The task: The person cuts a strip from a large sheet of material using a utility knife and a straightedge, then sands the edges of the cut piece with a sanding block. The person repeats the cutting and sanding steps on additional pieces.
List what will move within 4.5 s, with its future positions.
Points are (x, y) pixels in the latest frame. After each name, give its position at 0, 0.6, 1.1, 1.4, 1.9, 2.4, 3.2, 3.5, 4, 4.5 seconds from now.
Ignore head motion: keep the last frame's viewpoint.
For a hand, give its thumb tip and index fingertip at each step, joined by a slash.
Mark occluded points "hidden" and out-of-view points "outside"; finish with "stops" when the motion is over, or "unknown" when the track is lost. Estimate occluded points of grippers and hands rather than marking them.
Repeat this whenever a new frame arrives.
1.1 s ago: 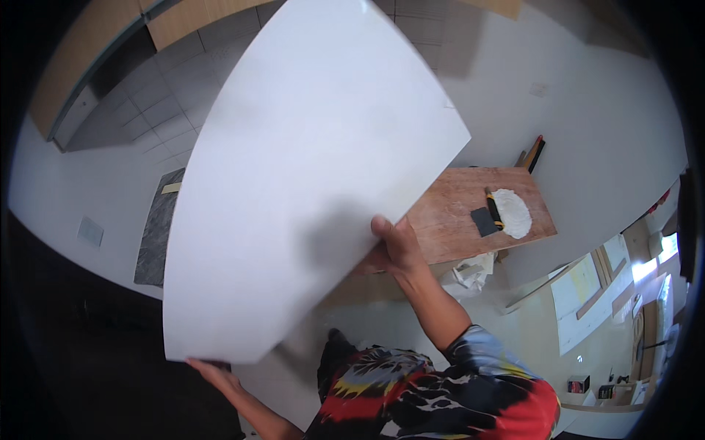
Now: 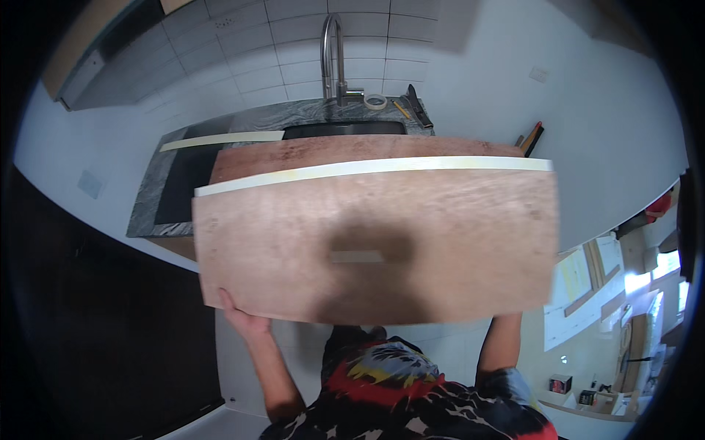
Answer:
white-faced plywood sheet with taped edge: (372, 240) (318, 202) (329, 189) (326, 189) (319, 207) stops
yellow and black utility knife: (478, 177) (478, 177) (478, 177) (478, 177) (479, 182) (478, 167) (241, 146) (224, 156) (223, 156) (231, 154)
left hand: (220, 288)/(232, 271) (200, 228)/(210, 225) (208, 223)/(214, 228) (224, 226)/(227, 237) (410, 239)/(404, 213) (415, 238)/(409, 218) (260, 174)/(241, 182) (260, 176)/(241, 184) unknown
right hand: (538, 247)/(514, 222) (416, 200)/(425, 196) (453, 154)/(457, 145) (423, 200)/(427, 189) (474, 181)/(479, 177) (474, 161)/(470, 162) (249, 156)/(248, 158) (235, 164)/(234, 168) (236, 163)/(235, 168) (247, 164)/(243, 168)

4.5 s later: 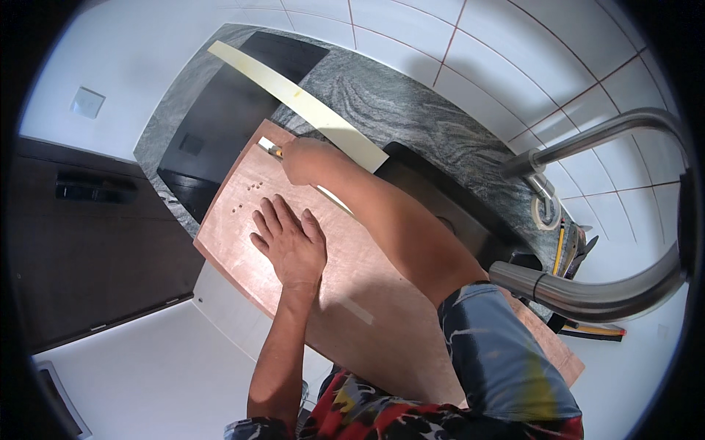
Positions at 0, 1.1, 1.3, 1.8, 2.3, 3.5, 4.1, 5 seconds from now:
yellow and black utility knife: (277, 152) (266, 146) (264, 143) (278, 158) (370, 225) hidden (366, 223) (261, 143)
right hand: (301, 169)/(296, 165) (285, 159)/(283, 157) (282, 157)/(281, 157) (298, 174)/(297, 172) (379, 232)/(378, 227) (281, 159)/(279, 158) (371, 231)/(376, 222) (280, 156)/(279, 154)

